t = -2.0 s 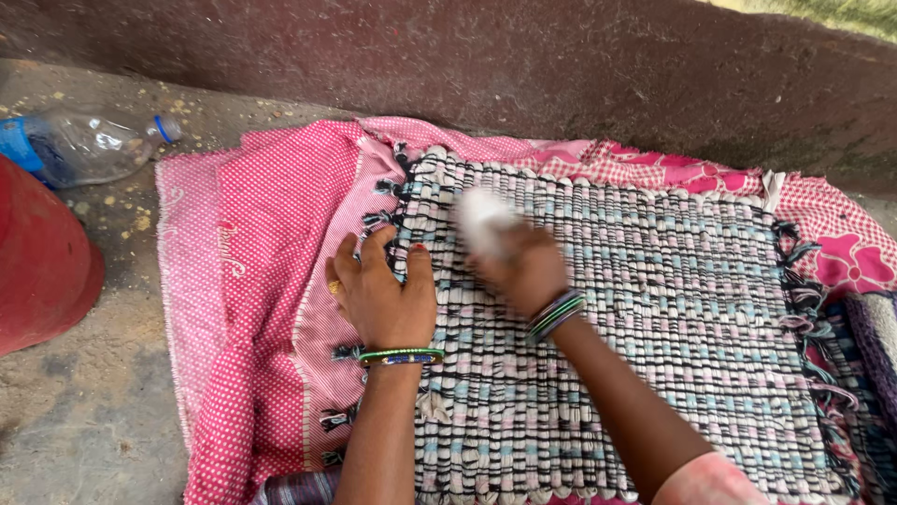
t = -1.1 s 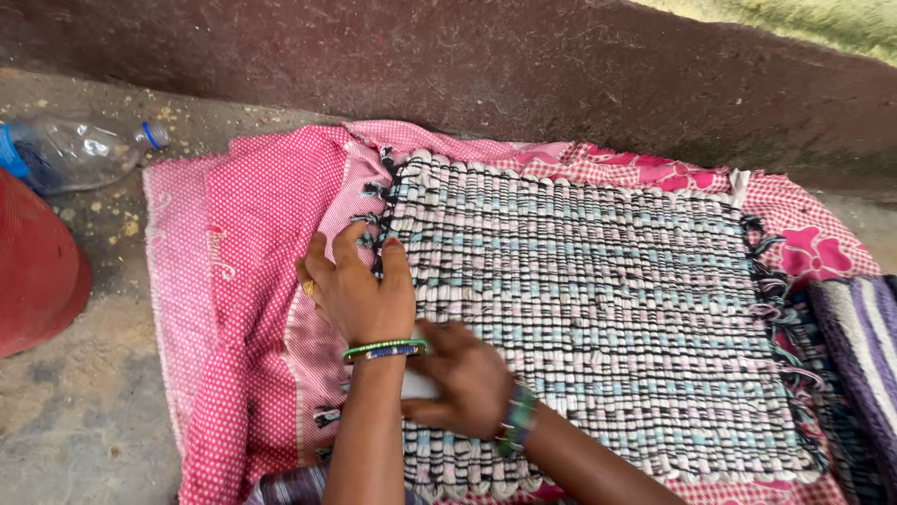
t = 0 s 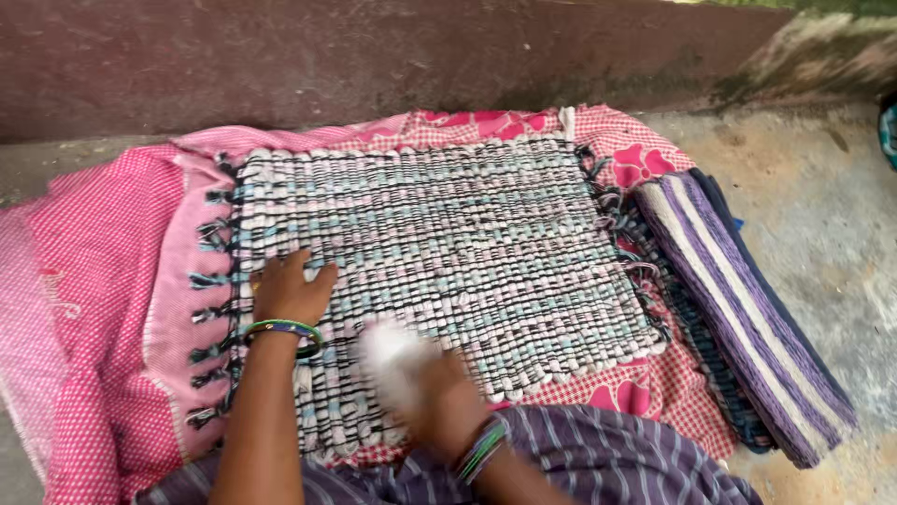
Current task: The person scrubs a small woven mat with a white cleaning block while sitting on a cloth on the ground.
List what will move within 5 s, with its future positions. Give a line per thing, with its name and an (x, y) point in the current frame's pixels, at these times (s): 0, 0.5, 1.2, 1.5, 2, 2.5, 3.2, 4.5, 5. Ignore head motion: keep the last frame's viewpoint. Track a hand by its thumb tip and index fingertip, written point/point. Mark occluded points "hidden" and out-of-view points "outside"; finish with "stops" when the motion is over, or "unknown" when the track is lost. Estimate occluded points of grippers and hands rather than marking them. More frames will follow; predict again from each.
white oval scrub brush with pink rim: (397, 365) (635, 321) (634, 325) (496, 323) (646, 322) (552, 290) (543, 257) (423, 246) (508, 225)
left hand: (333, 268)/(304, 255) (342, 279)/(312, 257) (351, 282)/(319, 259) (355, 285)/(323, 260) (354, 285)/(322, 259) (355, 285)/(321, 260) (360, 294)/(323, 261) (369, 302)/(330, 261) (373, 306)/(330, 263)
right hand: (396, 401)/(404, 363) (608, 339)/(626, 320) (610, 340)/(630, 326) (492, 355)/(500, 324) (614, 334)/(641, 327) (536, 316)/(554, 291) (533, 278)/(543, 257) (428, 279)/(425, 255) (493, 243)/(504, 234)

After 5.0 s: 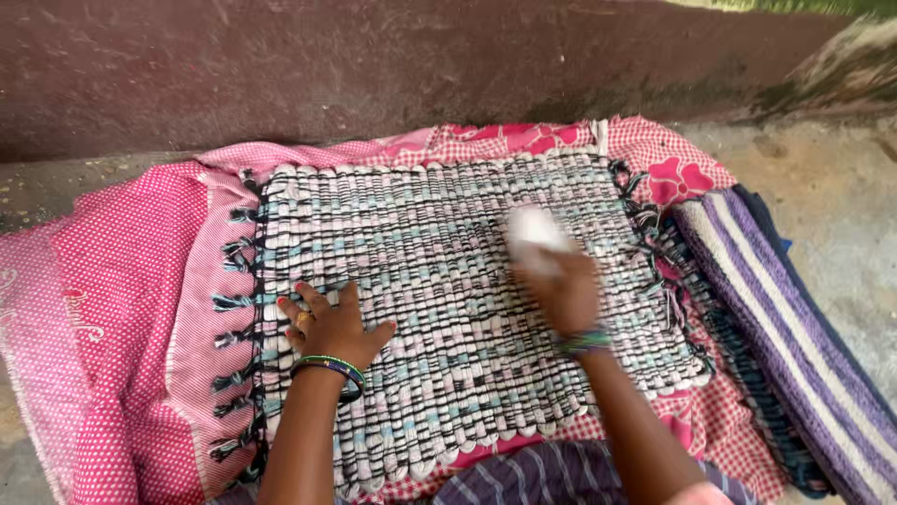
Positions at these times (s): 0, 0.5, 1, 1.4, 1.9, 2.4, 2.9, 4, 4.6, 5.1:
white oval scrub brush with pink rim: (540, 244) (645, 242) (476, 229) (566, 206) (642, 198) (503, 177) (404, 285) (689, 328) (742, 372) (562, 330)
left hand: (395, 330)/(349, 282) (395, 321)/(350, 277) (394, 322)/(351, 278) (396, 324)/(354, 280) (396, 322)/(353, 277) (397, 322)/(353, 276) (392, 330)/(349, 279) (386, 339)/(345, 284) (416, 349)/(360, 323) (360, 353)/(299, 342)
right hand: (523, 264)/(534, 253) (616, 248)/(642, 241) (472, 257)/(473, 236) (550, 221)/(559, 210) (615, 213)/(630, 206) (504, 197)/(498, 188) (424, 301)/(433, 286) (659, 340)/(681, 327) (705, 385)/(726, 363) (561, 356)/(547, 339)

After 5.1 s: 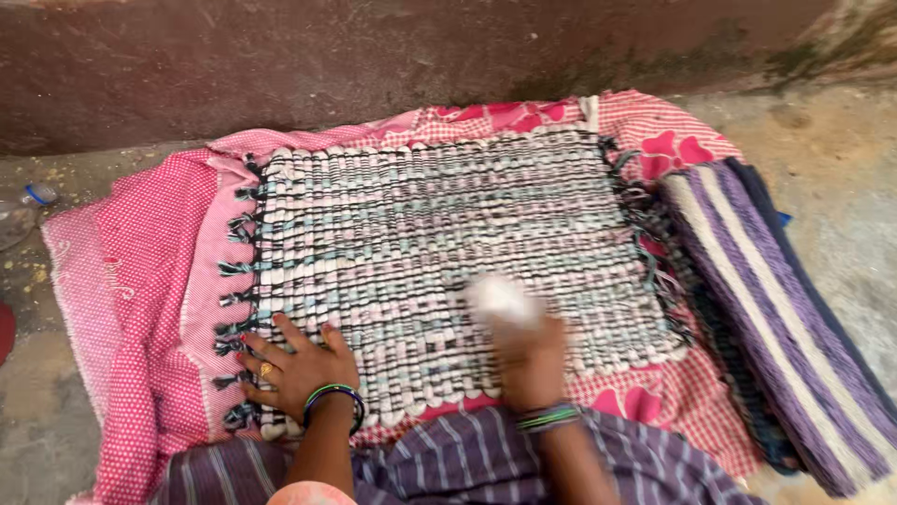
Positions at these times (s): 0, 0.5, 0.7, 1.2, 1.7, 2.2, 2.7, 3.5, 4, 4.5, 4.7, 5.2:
white oval scrub brush with pink rim: (506, 309) (386, 305) (444, 274) (395, 274) (603, 216) (517, 197) (359, 272) (399, 220) (444, 170) (613, 164) (502, 177) (636, 240)
left hand: (324, 325)/(272, 315) (314, 310)/(257, 305) (309, 309)/(253, 304) (305, 309)/(249, 305) (310, 308)/(255, 304) (306, 308)/(247, 305) (313, 308)/(256, 306) stops
right hand: (504, 333)/(492, 317) (394, 336)/(388, 309) (445, 293)/(445, 289) (405, 305)/(393, 285) (574, 236)/(590, 220) (510, 215)/(504, 207) (377, 296)/(374, 274) (398, 250)/(395, 239) (424, 223)/(427, 209) (578, 164)/(596, 165) (485, 209)/(495, 194) (611, 256)/(623, 238)

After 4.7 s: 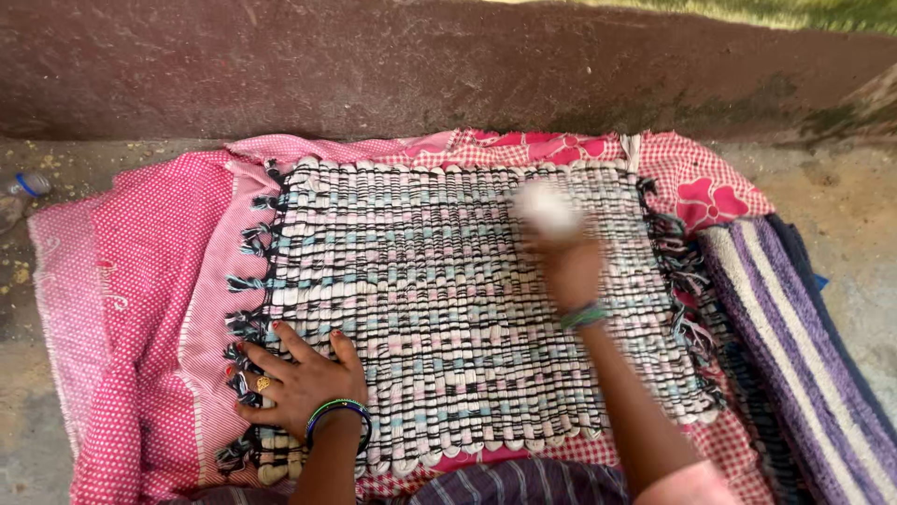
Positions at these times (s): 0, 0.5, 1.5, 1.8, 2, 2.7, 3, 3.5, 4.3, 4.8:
white oval scrub brush with pink rim: (548, 212) (685, 292) (503, 341) (710, 363) (510, 318) (492, 359) (720, 388) (602, 376) (721, 387) (613, 378)
right hand: (527, 244)/(537, 228) (657, 306)/(670, 289) (495, 369)/(506, 353) (674, 367)/(711, 365) (510, 357)/(523, 332) (483, 394)/(502, 339) (672, 392)/(734, 374) (586, 393)/(610, 361) (677, 395)/(726, 374) (596, 389)/(608, 365)

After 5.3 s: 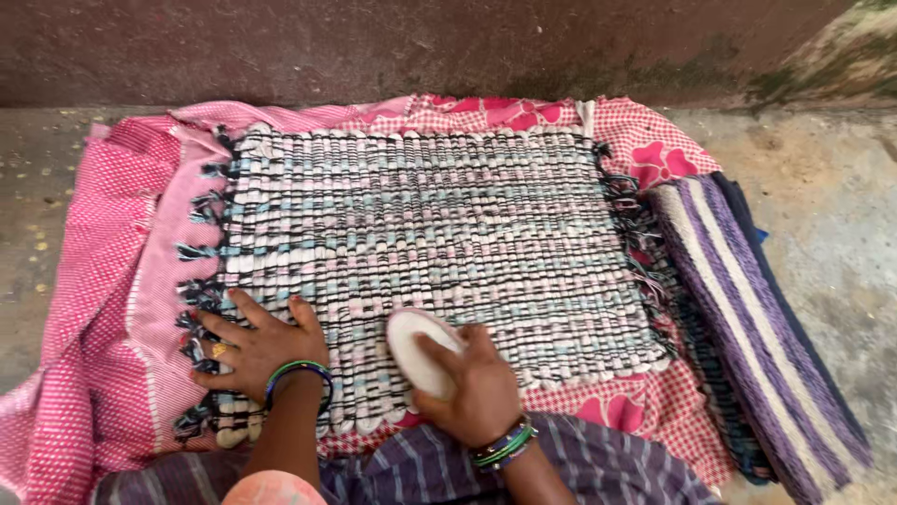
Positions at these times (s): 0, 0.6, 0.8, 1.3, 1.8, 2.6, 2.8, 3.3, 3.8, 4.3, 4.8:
white oval scrub brush with pink rim: (428, 355) (424, 349) (549, 298) (384, 345) (527, 239) (372, 275) (417, 302) (359, 375) (376, 392) (441, 255) (433, 260)
left hand: (291, 297)/(223, 292) (295, 301)/(227, 294) (295, 299)/(228, 295) (294, 298)/(226, 293) (292, 301)/(223, 297) (294, 301)/(228, 297) (292, 300)/(221, 294) (303, 315)/(234, 295) (314, 315)/(281, 297) (359, 279)/(332, 265) (374, 290)/(351, 250)
right hand: (441, 383)/(442, 341) (427, 394)/(428, 346) (537, 309)/(553, 282) (381, 388)/(396, 335) (506, 254)/(529, 236) (359, 309)/(376, 270) (412, 339)/(424, 298) (363, 414)/(375, 364) (385, 439)/(385, 384) (424, 288)/(447, 245) (412, 295)/(437, 245)

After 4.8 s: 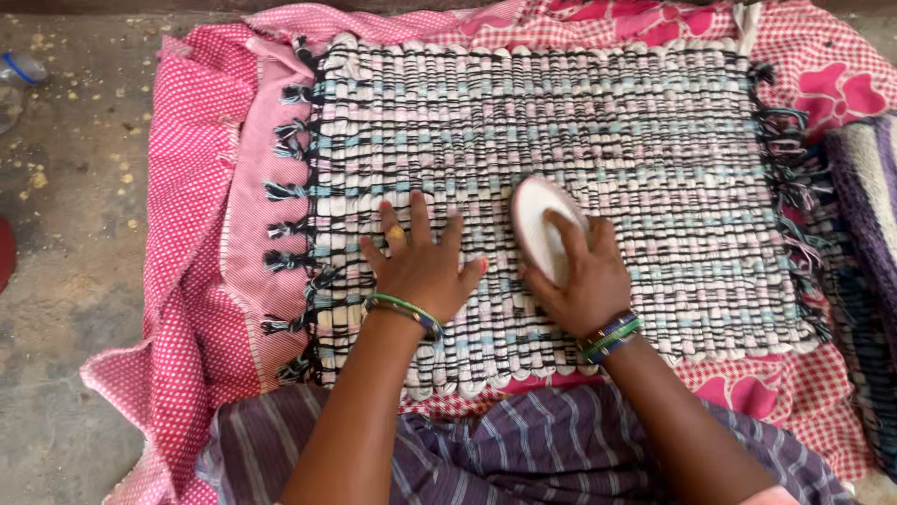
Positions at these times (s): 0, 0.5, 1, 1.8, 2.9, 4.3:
white oval scrub brush with pink rim: (549, 229) (500, 257) (451, 312) (641, 296) (665, 286) (781, 212)
left hand: (485, 262)/(455, 213) (450, 262)/(431, 206) (418, 300)/(436, 222) (410, 256)/(398, 203) (424, 258)/(408, 216) (418, 240)/(376, 182)
right hand: (523, 268)/(556, 211) (473, 290)/(487, 234) (454, 345)/(443, 311) (679, 357)/(622, 320) (644, 328)/(649, 274) (774, 279)/(736, 214)

